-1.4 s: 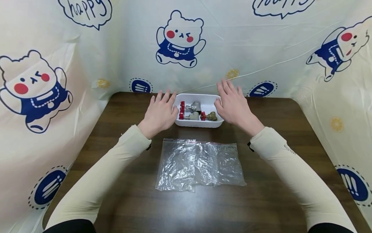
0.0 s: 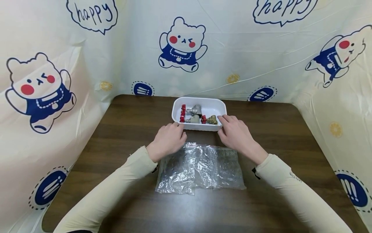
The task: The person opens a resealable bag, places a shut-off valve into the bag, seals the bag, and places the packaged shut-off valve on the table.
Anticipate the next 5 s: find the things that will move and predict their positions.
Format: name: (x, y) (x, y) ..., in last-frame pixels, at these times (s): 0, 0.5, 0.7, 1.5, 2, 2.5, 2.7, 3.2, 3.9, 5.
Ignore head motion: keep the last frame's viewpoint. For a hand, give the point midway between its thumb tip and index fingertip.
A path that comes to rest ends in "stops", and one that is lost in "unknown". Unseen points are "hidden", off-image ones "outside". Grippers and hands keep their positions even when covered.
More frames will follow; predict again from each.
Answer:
clear resealable plastic bag: (228, 168) (228, 168) (228, 168) (227, 168) (227, 169) (223, 168) (223, 168) (222, 166) (221, 159) (206, 155)
left hand: (177, 133) (179, 140) (180, 143) (184, 151) (185, 152) (186, 152) (186, 153) (186, 152) (187, 149) (198, 140)
right hand: (215, 122) (215, 139) (215, 145) (216, 152) (216, 152) (218, 150) (218, 149) (218, 148) (218, 143) (200, 140)

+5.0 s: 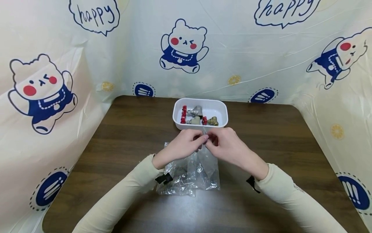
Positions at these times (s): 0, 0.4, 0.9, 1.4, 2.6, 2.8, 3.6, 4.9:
clear resealable plastic bag: (207, 157) (204, 155) (202, 154) stops
left hand: (200, 141) (197, 142) (192, 141) (191, 140) (185, 138) (185, 138) (194, 135) (205, 141)

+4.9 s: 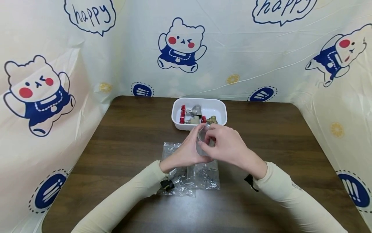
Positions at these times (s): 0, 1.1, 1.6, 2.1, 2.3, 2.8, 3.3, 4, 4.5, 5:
right hand: (199, 145) (199, 152) (199, 153) (200, 150) (201, 146) (208, 114) (207, 96) (208, 106) (209, 117) (208, 122)

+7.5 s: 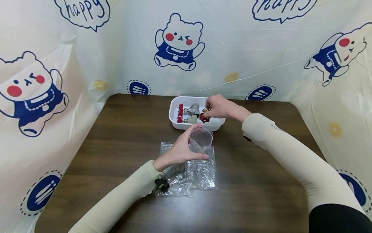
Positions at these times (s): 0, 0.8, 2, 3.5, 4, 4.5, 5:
clear resealable plastic bag: (200, 147) (200, 147) (202, 147) (199, 149) (198, 150) (197, 154) (196, 156)
brass valve with red handle: (205, 115) (204, 110) (204, 124) (199, 135) (197, 139) hidden hidden
right hand: (202, 113) (201, 108) (201, 123) (197, 136) (195, 139) (194, 141) (194, 142)

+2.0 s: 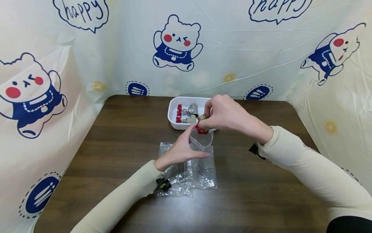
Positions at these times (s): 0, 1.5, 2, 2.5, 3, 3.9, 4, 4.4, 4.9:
clear resealable plastic bag: (201, 147) (198, 148) (197, 150) (196, 153) (195, 155) (194, 156) (194, 155) (194, 155) (186, 155)
brass valve with red handle: (203, 123) (198, 135) (196, 138) hidden hidden hidden hidden hidden (193, 151)
left hand: (199, 137) (199, 137) (199, 138) (199, 138) (200, 139) (199, 141) (199, 141) (199, 141) (194, 129)
right hand: (199, 122) (196, 135) (194, 138) (193, 140) (193, 141) (192, 142) (191, 142) (192, 142) (189, 133)

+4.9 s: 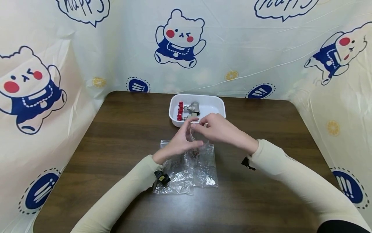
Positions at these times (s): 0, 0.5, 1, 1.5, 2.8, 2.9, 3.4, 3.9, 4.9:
clear resealable plastic bag: (188, 153) (187, 154) (189, 155) (192, 154) (196, 153) stops
clear resealable plastic bag: (176, 170) (176, 170) (176, 170) (178, 173) (186, 179) stops
clear resealable plastic bag: (202, 167) (202, 167) (202, 167) (206, 167) (211, 165) stops
left hand: (196, 128) (193, 127) (196, 127) (191, 129) (190, 148) (191, 147) (190, 140) (182, 133) (179, 133)
right hand: (191, 132) (196, 155) (200, 150) (204, 147) (206, 143) (207, 142) (209, 138) (210, 134) (184, 132)

